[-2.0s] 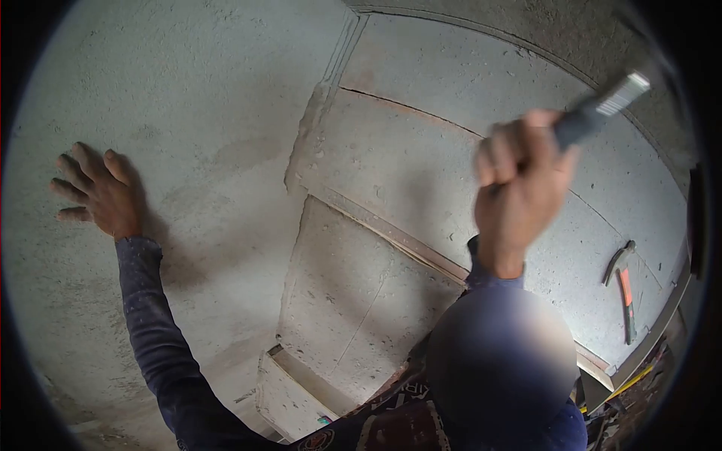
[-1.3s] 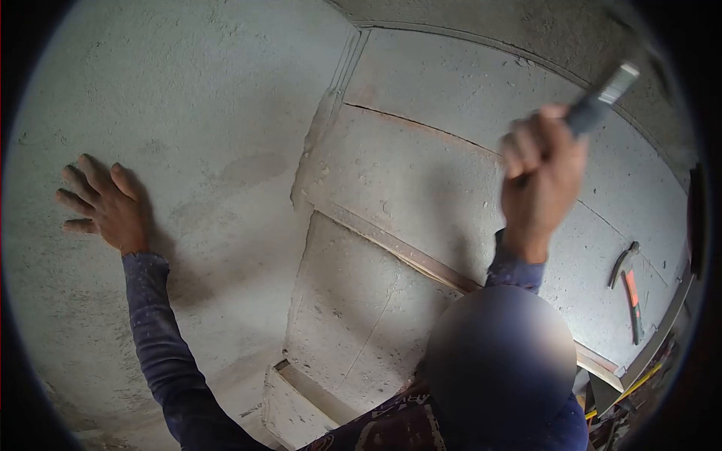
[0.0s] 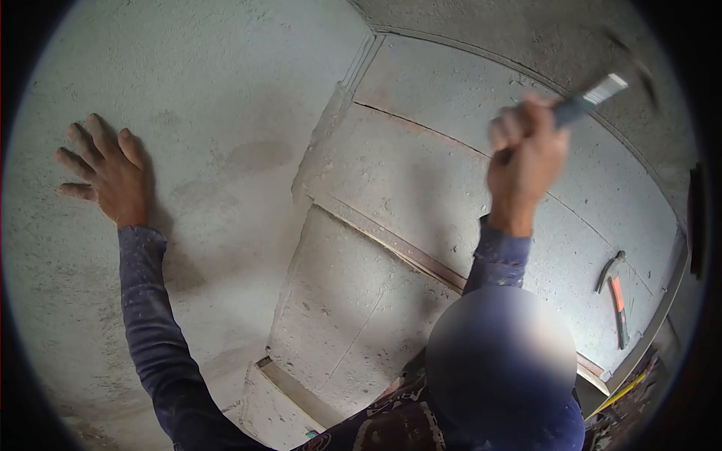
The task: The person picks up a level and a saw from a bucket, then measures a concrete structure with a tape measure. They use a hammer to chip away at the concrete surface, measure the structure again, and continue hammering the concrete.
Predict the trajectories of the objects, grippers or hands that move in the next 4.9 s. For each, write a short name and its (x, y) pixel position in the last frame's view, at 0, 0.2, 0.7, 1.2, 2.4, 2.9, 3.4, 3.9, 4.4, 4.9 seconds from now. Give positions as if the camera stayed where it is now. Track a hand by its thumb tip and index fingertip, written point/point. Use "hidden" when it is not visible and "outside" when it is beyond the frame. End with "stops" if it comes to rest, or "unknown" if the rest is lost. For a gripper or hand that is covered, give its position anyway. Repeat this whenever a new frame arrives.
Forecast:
black-handled claw hammer: (571, 109) (512, 138) (613, 134) (508, 95) (412, 134) (370, 151) (347, 150) (367, 135) (430, 123) (474, 118)
right hand: (527, 104)/(527, 112) (443, 116)/(441, 119) (554, 90)/(549, 105) (473, 116)/(470, 121) (397, 160)/(397, 163) (361, 169)/(362, 173) (353, 164)/(374, 161) (388, 136)/(386, 140) (398, 128)/(402, 129) (414, 112)/(416, 115)

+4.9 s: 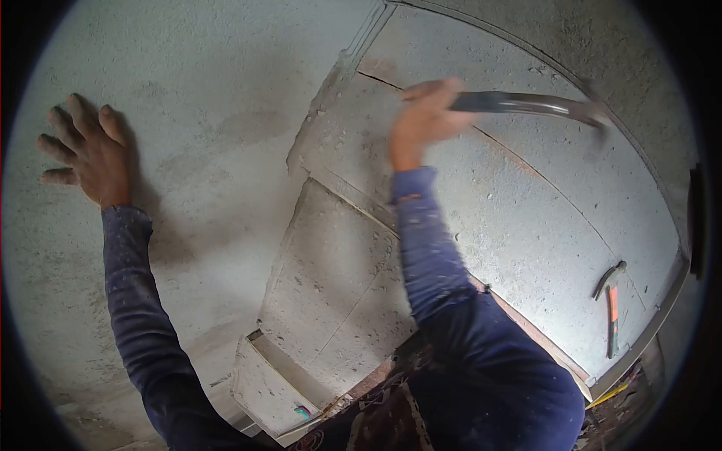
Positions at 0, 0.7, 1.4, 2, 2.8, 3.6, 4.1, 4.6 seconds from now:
black-handled claw hammer: (491, 101) (332, 154) (352, 200) (530, 326) (555, 284) stops
right hand: (425, 88)/(426, 92) (320, 174)/(323, 178) (352, 228)/(359, 227) (515, 331)/(515, 336) (544, 284)/(564, 277) (549, 271)/(566, 262) (543, 282)/(569, 264) (542, 285)/(566, 271)

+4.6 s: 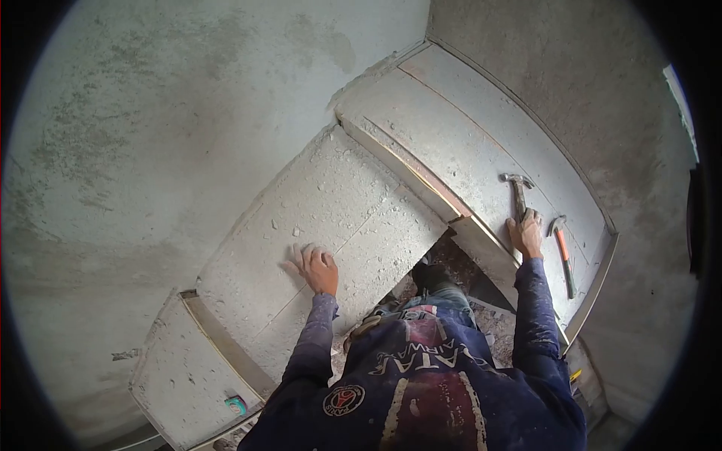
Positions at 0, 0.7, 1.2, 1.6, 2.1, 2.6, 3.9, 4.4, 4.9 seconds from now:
black-handled claw hammer: (521, 214) (511, 211) (508, 203) (509, 194) (515, 181) stops
teal tape measure with yellow blade: (236, 404) (236, 404) (236, 404) (236, 404) (236, 404) (247, 354) (277, 178) (305, 122) (329, 105)
left hand: (325, 253)/(316, 247) (279, 19)/outside (267, 1)/outside (316, 45)/(300, 29) (236, 378)/(222, 384) (256, 340)/(252, 344) (191, 287)/(190, 286) (191, 293)/(192, 287) (187, 295)/(189, 290)
right hand: (511, 222)/(525, 214) (512, 208)/(513, 206) (506, 184)/(515, 173) (505, 176)/(502, 168) (396, 268)/(381, 259) (307, 331)/(283, 313) (312, 161)/(315, 155) (325, 120)/(331, 115) (340, 104)/(348, 100)

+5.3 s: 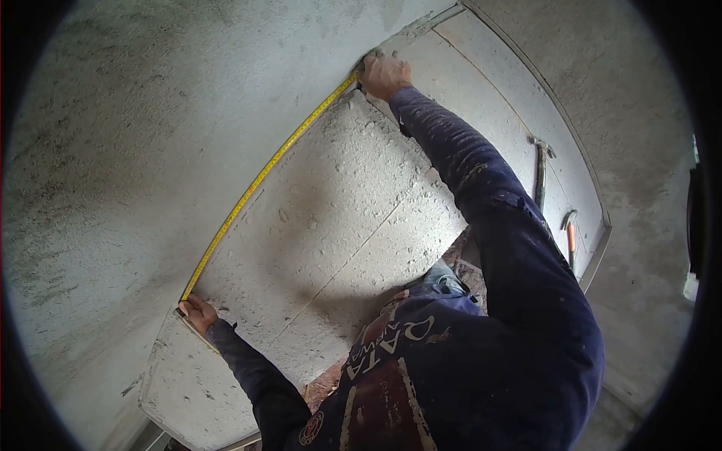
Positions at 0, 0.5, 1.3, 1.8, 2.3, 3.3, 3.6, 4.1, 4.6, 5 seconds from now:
teal tape measure with yellow blade: (364, 70) (365, 69) (361, 70) (355, 74) (347, 77) (353, 75) (352, 75) (351, 73) (352, 72) (423, 122)
left hand: (179, 304)/(179, 298) (178, 306)/(178, 299) (178, 305)/(177, 301) (182, 303)/(176, 302) (183, 304)/(178, 302) (181, 304)/(177, 303) (181, 304)/(177, 302) (182, 304)/(177, 303) (182, 304)/(178, 303) (200, 320)/(197, 317)
right hand: (363, 70)/(370, 66) (364, 73)/(369, 65) (362, 71)/(368, 65) (362, 69)/(369, 66) (358, 72)/(367, 63) (357, 72)/(367, 64) (359, 70)/(367, 63) (360, 70)/(367, 63) (358, 72)/(368, 64) (421, 126)/(427, 114)

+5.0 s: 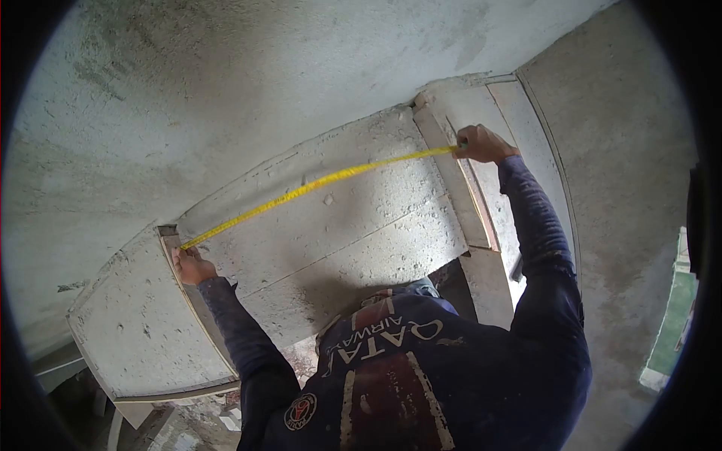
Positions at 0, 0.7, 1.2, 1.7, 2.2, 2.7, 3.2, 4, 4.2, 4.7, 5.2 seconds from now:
teal tape measure with yellow blade: (464, 144) (402, 290) (413, 299) (522, 261) (512, 232) stops
left hand: (176, 249)/(174, 245) (346, 269)/(341, 259) (350, 309)/(345, 301) (354, 313)/(314, 303) (354, 298)/(292, 296) stops
right hand: (456, 152)/(463, 144) (389, 305)/(401, 284) (408, 313)/(409, 296) (510, 269)/(524, 243) (504, 234)/(519, 217) (505, 234)/(519, 217) unknown

